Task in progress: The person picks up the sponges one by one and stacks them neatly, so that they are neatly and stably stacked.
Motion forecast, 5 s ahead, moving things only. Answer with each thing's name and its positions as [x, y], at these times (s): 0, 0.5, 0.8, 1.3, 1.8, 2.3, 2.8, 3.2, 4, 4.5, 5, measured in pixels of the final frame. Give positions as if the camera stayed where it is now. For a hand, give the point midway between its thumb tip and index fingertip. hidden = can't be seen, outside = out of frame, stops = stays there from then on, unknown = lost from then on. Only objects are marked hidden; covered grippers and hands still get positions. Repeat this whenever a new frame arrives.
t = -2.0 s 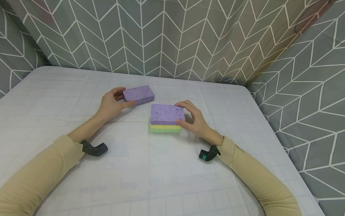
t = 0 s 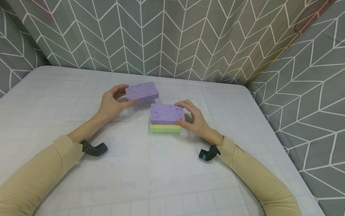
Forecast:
purple sponge: [142, 92] [144, 93] [144, 93] [145, 94] [147, 94] [147, 94] [149, 95] [151, 97] [155, 100] [157, 102] [158, 103]
left hand: [130, 93] [131, 94] [131, 94] [132, 94] [133, 94] [133, 93] [135, 94] [137, 96] [141, 100] [143, 101] [144, 102]

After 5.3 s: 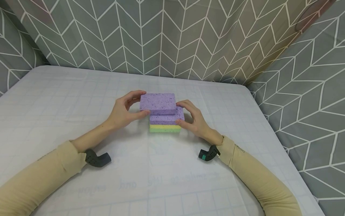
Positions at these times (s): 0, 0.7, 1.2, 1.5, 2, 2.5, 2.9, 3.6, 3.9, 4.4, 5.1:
purple sponge: [158, 104] [160, 105] [161, 106] [162, 107] [164, 108] [165, 108] [166, 108] stops
left hand: [144, 103] [146, 104] [148, 106] [149, 107] [150, 108] [152, 108] stops

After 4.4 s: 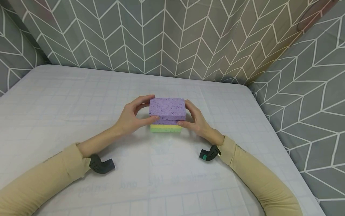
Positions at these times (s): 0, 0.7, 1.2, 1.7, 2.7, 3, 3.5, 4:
right hand: [175, 112] [176, 113] [179, 110] [180, 106] stops

